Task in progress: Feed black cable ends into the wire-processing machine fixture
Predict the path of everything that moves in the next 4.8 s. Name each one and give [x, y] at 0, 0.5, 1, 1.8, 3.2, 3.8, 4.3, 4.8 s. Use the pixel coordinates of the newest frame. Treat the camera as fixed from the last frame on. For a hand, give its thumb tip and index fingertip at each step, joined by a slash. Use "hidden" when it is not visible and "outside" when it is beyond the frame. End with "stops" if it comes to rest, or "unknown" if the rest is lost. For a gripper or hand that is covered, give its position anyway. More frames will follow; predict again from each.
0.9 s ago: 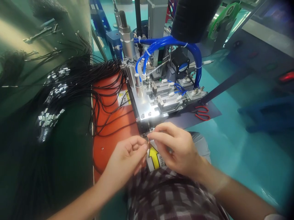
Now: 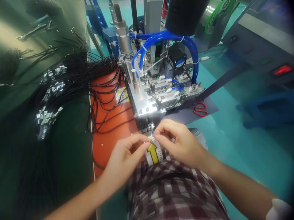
left hand: [153, 144]/[153, 146] [146, 140]/[149, 145] [144, 142]/[145, 144] [148, 140]/[151, 137] [150, 143]/[149, 145] [149, 139]/[144, 148] [151, 142]/[145, 150] [155, 141]/[147, 149]
right hand: [157, 136]/[157, 141] [150, 138]/[153, 143] [154, 138]/[155, 144] [150, 139]/[152, 145] [156, 142]/[155, 148] [151, 143]/[151, 147] [149, 140]/[152, 146] [153, 139]/[154, 142]

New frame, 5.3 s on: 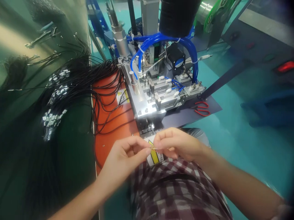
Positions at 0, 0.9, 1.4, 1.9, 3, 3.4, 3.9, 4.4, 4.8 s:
black cable with stripped wire ends: [153, 148] [153, 146] [153, 146] [151, 143] [150, 144] [150, 138] [152, 133] [154, 139] [154, 140]
left hand: [154, 148]/[151, 151] [153, 146]/[151, 150] [153, 146]/[151, 150] [151, 145]/[146, 153] [151, 144]/[147, 152] [151, 140]/[147, 148] [154, 134]/[152, 140] [157, 139]/[151, 145] [157, 141]/[150, 147]
right hand: [156, 147]/[160, 151] [159, 146]/[163, 154] [159, 145]/[160, 151] [155, 138]/[156, 145] [151, 144]/[155, 147] [151, 136]/[154, 141] [153, 133]/[154, 135] [155, 138]/[156, 140] [154, 135]/[155, 139]

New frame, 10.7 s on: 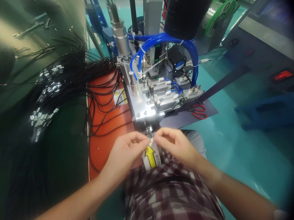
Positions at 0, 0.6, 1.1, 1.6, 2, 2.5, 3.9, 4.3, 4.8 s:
black cable with stripped wire ends: [151, 140] [151, 141] [152, 142] [152, 142] [153, 143] [153, 142] [153, 147] [153, 146] [152, 141]
left hand: [152, 140]/[149, 145] [153, 139]/[148, 146] [154, 142]/[150, 148] [153, 140]/[148, 148] [153, 142]/[149, 149] [154, 144]/[149, 150] [156, 149]/[150, 155] [156, 146]/[152, 153] [154, 142]/[151, 146]
right hand: [154, 138]/[156, 143] [152, 141]/[154, 145] [153, 142]/[155, 145] [152, 144]/[156, 146] [154, 145]/[156, 147] [155, 143]/[157, 146] [155, 148]/[156, 149] [155, 146]/[161, 152] [153, 140]/[157, 146]

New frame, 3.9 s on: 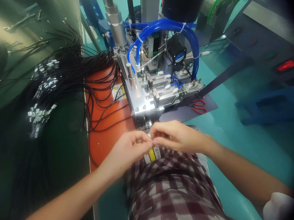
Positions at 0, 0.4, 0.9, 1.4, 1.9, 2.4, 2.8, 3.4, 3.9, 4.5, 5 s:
black cable with stripped wire ends: [152, 141] [152, 140] [151, 135] [149, 126] [151, 123] [151, 123] [150, 122] [150, 123] [150, 123] [153, 132] [152, 135]
left hand: [155, 143]/[150, 148] [155, 140]/[151, 147] [153, 136]/[150, 140] [143, 130]/[147, 128] [141, 130]/[147, 125] [140, 130]/[147, 124] [140, 131]/[148, 124] [139, 132]/[148, 125] [139, 132]/[148, 124] [151, 135]/[154, 135] [154, 138]/[150, 142]
right hand: [154, 142]/[155, 143] [154, 140]/[160, 146] [152, 134]/[156, 140] [152, 121]/[158, 128] [151, 120]/[156, 126] [152, 121]/[156, 126] [151, 120]/[155, 126] [152, 121]/[155, 126] [152, 121]/[156, 126] [156, 130]/[158, 135] [152, 136]/[154, 137]

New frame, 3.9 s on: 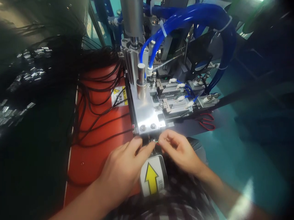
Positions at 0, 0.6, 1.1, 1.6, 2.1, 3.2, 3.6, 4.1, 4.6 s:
black cable with stripped wire ends: [156, 142] [161, 161] [159, 165] stops
left hand: [140, 153]/[153, 143] [159, 166]/[162, 165] [162, 171]/[155, 175] [161, 171]/[155, 177] [159, 167]/[156, 175] [158, 164]/[153, 171] [160, 168]/[155, 173] [160, 167]/[154, 172] [160, 168]/[155, 175]
right hand: [159, 140]/[162, 146] [166, 159]/[169, 167] [159, 168]/[162, 169] [159, 169]/[163, 171] [160, 166]/[164, 169] [160, 163]/[163, 169] [161, 164]/[163, 169] [158, 165]/[163, 170] [157, 160]/[162, 166]

